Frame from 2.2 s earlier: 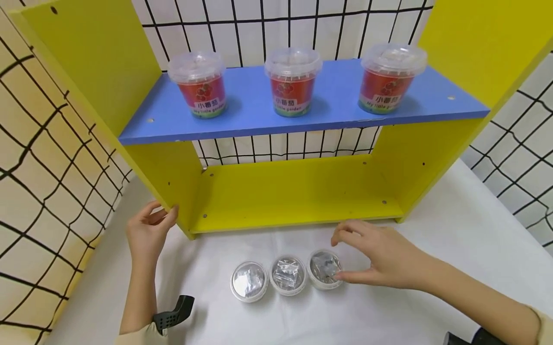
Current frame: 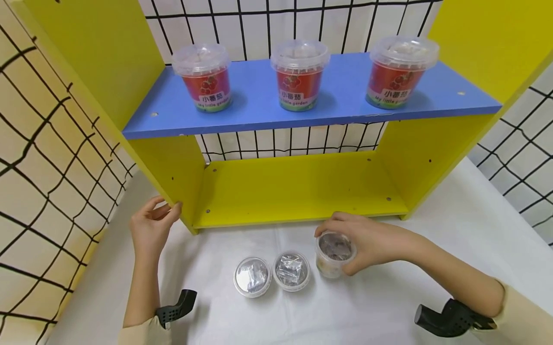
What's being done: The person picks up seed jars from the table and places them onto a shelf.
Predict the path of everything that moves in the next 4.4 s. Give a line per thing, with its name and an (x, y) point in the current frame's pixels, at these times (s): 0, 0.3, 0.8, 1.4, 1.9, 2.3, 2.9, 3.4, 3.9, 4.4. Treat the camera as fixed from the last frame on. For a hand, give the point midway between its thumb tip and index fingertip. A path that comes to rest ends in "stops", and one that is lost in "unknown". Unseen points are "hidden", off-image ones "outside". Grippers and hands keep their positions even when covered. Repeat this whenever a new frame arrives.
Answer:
small clear seed jar with foil packet: (334, 253) (332, 248) (296, 206) (266, 196) (237, 195) (223, 196) stops
right hand: (334, 253) (330, 246) (294, 209) (263, 197) (236, 195) (222, 196) (220, 195) (220, 194) (219, 194) (240, 194)

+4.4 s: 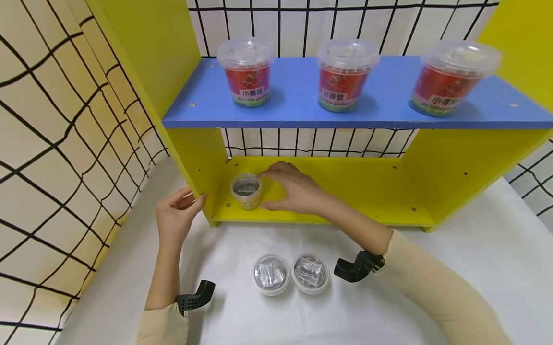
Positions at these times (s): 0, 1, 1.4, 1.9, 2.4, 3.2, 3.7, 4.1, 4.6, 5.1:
small clear seed jar with foil packet: (310, 273) (310, 273) (310, 273) (310, 273) (310, 273) (310, 273) (310, 273) (309, 273) (314, 266) (316, 237)
right hand: (264, 192) (284, 216) (291, 234) (297, 246) (297, 254) (300, 265) (303, 275) (304, 274) (310, 265) (312, 239)

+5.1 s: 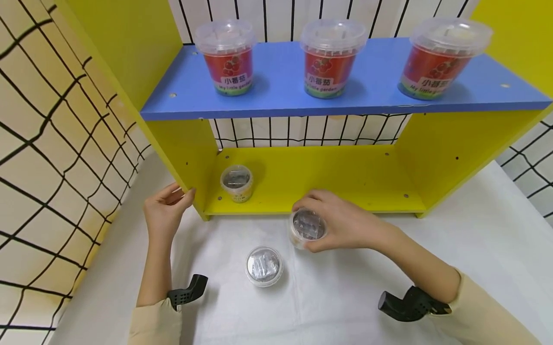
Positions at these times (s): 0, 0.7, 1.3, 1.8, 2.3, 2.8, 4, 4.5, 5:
small clear seed jar with foil packet: (308, 228) (303, 207) (297, 196) (296, 188) (296, 186) (299, 186) stops
right hand: (304, 230) (300, 209) (294, 197) (292, 189) (293, 187) (296, 186) (296, 183) (302, 187) (308, 209)

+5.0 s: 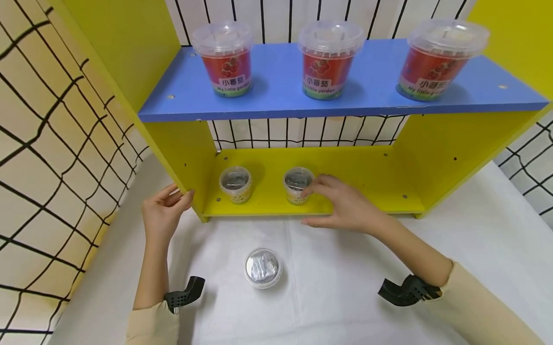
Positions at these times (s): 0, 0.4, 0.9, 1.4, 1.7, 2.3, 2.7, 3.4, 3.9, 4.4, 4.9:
small clear seed jar with foil packet: (263, 268) (263, 268) (263, 268) (263, 268) (263, 268) (262, 269) (261, 268) (268, 262) (281, 265) (289, 262) (295, 258)
right hand: (306, 210) (305, 217) (292, 239) (280, 252) (272, 259) (260, 270) (258, 272) (266, 263) (278, 265) (285, 262) (293, 258)

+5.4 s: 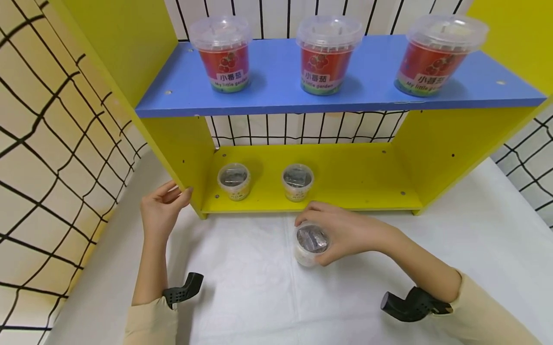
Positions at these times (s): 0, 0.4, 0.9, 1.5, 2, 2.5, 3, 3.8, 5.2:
small clear seed jar with foil packet: (311, 243) (321, 241) (353, 210) (367, 193) (368, 188) (368, 185) (364, 183) stops
right hand: (310, 243) (320, 239) (350, 212) (364, 194) (365, 189) stops

